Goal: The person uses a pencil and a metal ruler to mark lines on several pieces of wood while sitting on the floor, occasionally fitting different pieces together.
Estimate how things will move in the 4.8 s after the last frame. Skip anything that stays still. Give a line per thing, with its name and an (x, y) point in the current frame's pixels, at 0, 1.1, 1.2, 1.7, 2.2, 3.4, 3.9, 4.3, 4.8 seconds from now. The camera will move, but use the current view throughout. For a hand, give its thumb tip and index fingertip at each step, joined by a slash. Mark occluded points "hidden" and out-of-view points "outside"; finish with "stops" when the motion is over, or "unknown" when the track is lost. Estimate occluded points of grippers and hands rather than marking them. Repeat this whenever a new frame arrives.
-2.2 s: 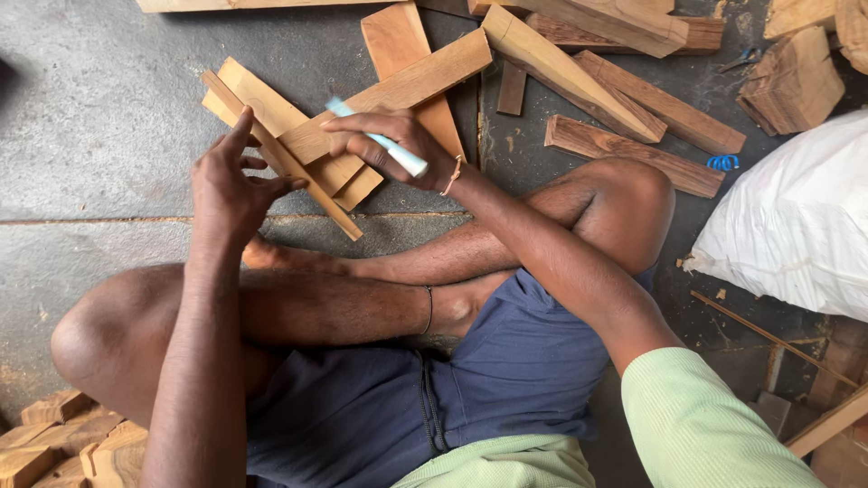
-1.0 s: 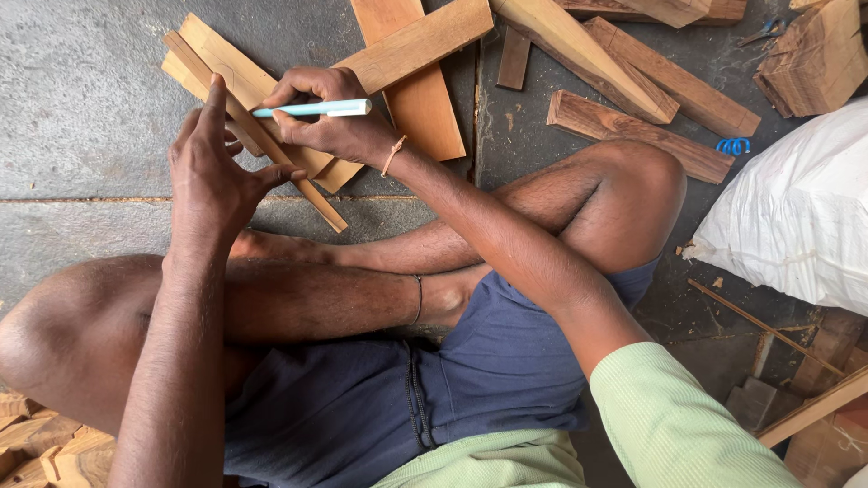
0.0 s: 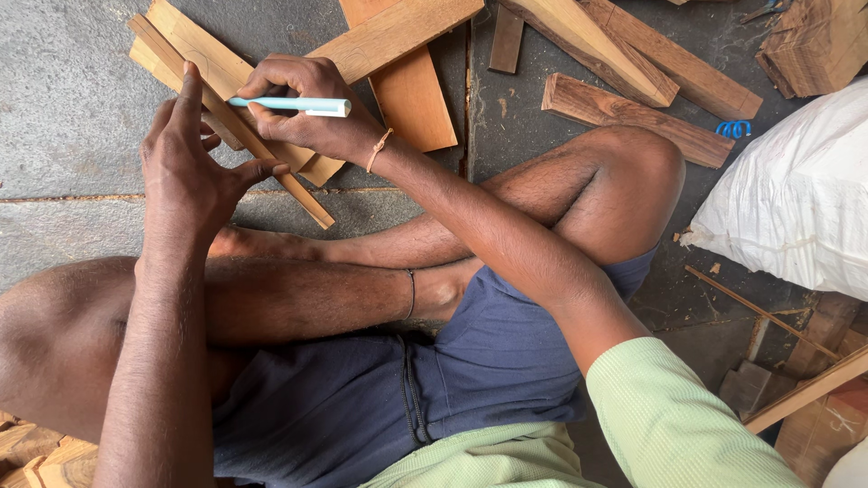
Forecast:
light blue pen: (292, 104) (285, 110) (290, 125) (283, 111) (392, 79) (481, 71) (442, 46) (440, 48) (480, 36)
thin wooden straightedge strip: (232, 122) (228, 119) (227, 123) (228, 121) (221, 115) (380, 66) (389, 65) stops
light wooden plank with angled end: (366, 49) (366, 49) (366, 49) (366, 49) (366, 49) (287, 100) (273, 105) (274, 92) (267, 92)
left hand: (287, 173)/(190, 65) (284, 172)/(187, 64) (283, 170)/(188, 63) (285, 170)/(188, 61) (281, 175)/(177, 62) (390, 105)/(373, 8) (405, 110)/outside (405, 118)/outside (405, 112)/outside
right hand: (253, 111)/(248, 103) (249, 113)/(247, 106) (258, 123)/(259, 121) (252, 117)/(239, 97) (362, 117)/(346, 76) (439, 82)/(445, 46) (412, 69)/(409, 16) (409, 76)/(410, 24) (455, 16)/(431, 6)

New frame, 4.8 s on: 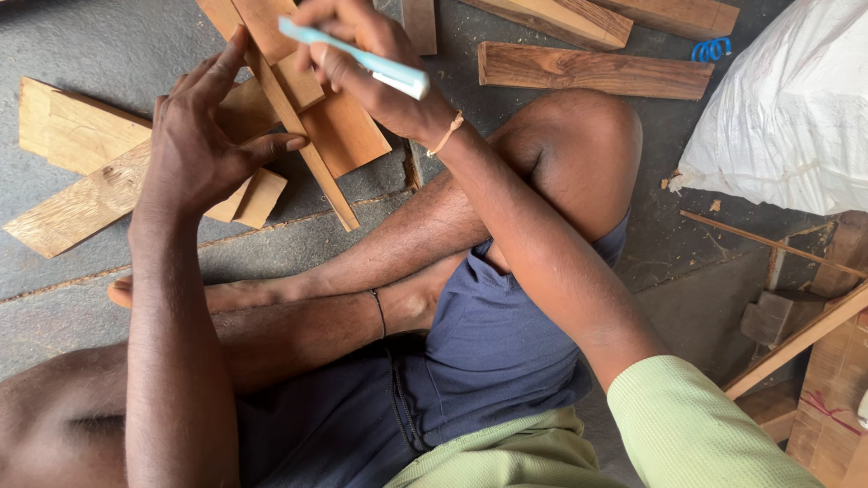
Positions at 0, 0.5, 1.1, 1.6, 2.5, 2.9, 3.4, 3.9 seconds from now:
light blue pen: (355, 57) (346, 63) (333, 67) (326, 75) (327, 78) (354, 89) (356, 169) (343, 152)
right hand: (313, 47)/(294, 37) (298, 73)/(287, 57) (289, 78)/(281, 57) (287, 80)/(278, 60) (286, 81)/(280, 66) (313, 101)/(302, 86) (329, 150)/(317, 145) (319, 145)/(306, 131)

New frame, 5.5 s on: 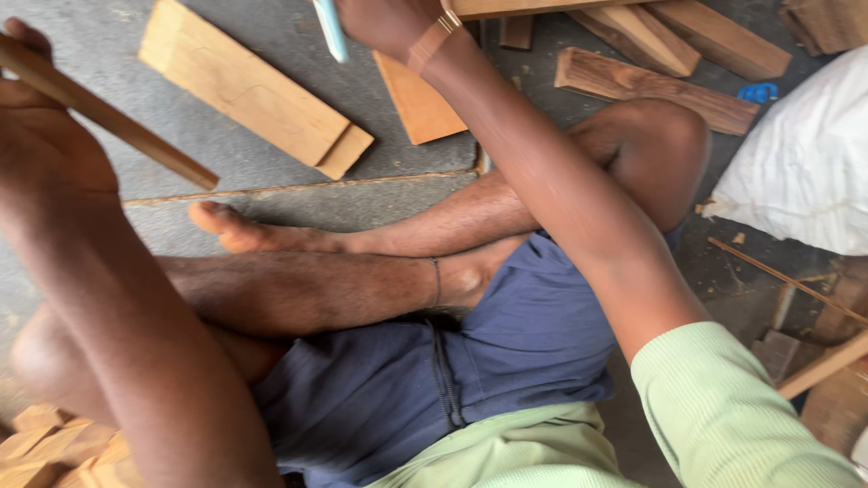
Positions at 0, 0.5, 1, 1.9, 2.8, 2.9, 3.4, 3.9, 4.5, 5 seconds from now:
light blue pen: (330, 24) (274, 14) (290, 40) (321, 87) (345, 86) (341, 87) (340, 82) (303, 87) (289, 90) (288, 92)
thin wooden straightedge strip: hidden (43, 84) (52, 89) (196, 110) (235, 115) (230, 116) (240, 114) stops
light wooden plank with angled end: (536, 4) outside (677, 73) stops
right hand: (327, 11)/(339, 12) outside unknown

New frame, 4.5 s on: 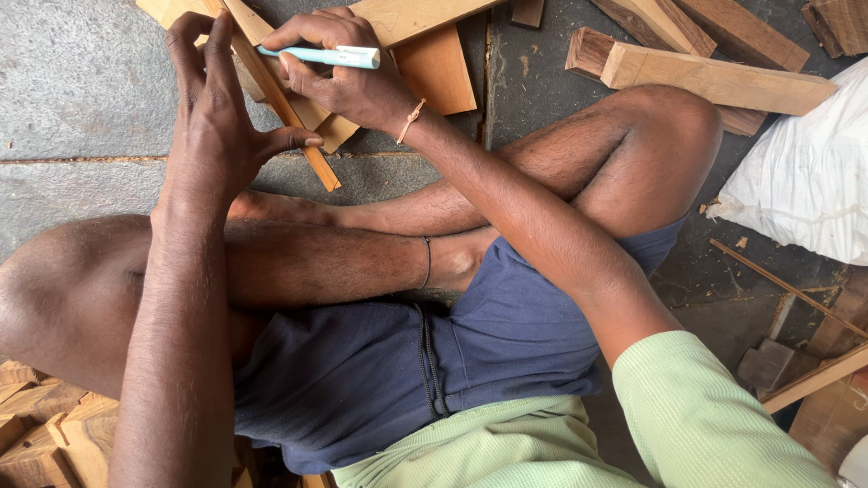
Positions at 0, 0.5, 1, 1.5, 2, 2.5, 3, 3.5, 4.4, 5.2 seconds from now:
light blue pen: (320, 56) (318, 58) (322, 52) (316, 55) (343, 118) (339, 109) (457, 38) (354, 54) (492, 23) (462, 29)
thin wooden straightedge strip: (266, 81) (268, 81) (268, 81) (268, 81) (266, 82) (270, 82) (270, 79) (294, 66) (404, 42) (406, 42)
pale wooden plank with angled end: (380, 20) (380, 20) (380, 20) (380, 20) (380, 20) (380, 20) (365, 30) (277, 66) stops
left hand: (313, 142)/(219, 14) (312, 142)/(219, 12) (311, 143)/(226, 13) (311, 139)/(231, 14) (307, 136)/(224, 11) (309, 137)/(225, 16) (311, 140)/outside (339, 126)/outside (413, 106)/outside (419, 102)/outside
right hand: (280, 62)/(270, 47) (280, 62)/(270, 48) (281, 55)/(273, 35) (280, 59)/(277, 47) (322, 120)/(321, 126) (311, 107)/(302, 101) (424, 40)/(451, 26) (336, 67)/(335, 21) (438, 20)/(442, 8) (428, 20)/(431, 16)

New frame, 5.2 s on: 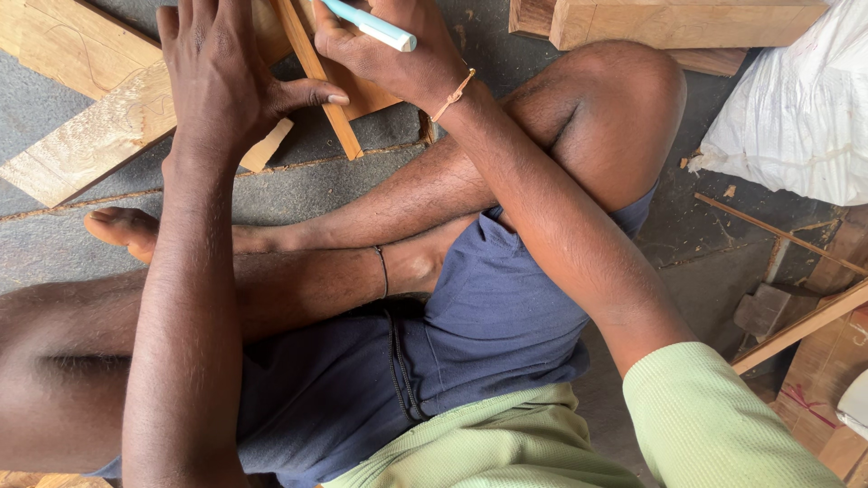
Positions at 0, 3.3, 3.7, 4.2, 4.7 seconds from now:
light blue pen: (364, 22) (229, 73) outside hidden hidden
thin wooden straightedge strip: (304, 47) hidden outside outside outside
pale wooden plank with angled end: (160, 103) (169, 122) outside (540, 45) (540, 45)
right hand: (322, 19)/(325, 13) (248, 87)/(181, 57) (531, 15)/outside unknown

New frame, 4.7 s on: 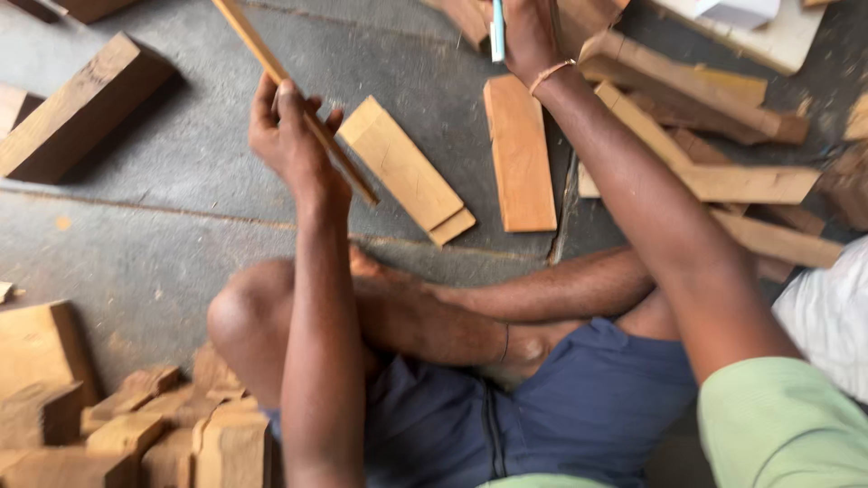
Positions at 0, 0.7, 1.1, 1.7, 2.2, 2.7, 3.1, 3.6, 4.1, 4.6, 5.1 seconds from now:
light blue pen: hidden (516, 36) (548, 133) (484, 165) (486, 151) (485, 150) (486, 150) (504, 160) (483, 161) (480, 165) (478, 170)
thin wooden straightedge strip: (292, 92) (294, 98) (335, 142) (399, 174) (430, 162) stops
dark brown wooden plank: hidden hidden (468, 163) (500, 154) (519, 137) (516, 135) (522, 134) (533, 132) stops
left hand: (284, 88)/(272, 69) (291, 97)/(266, 68) (335, 137)/(317, 111) (404, 174)/(379, 138) (407, 204)/(428, 158) (433, 177)/(420, 126) (445, 204)/(433, 132) (441, 203)/(428, 124) (445, 204)/(432, 123) (445, 203)/(428, 124) (442, 204)/(426, 127)

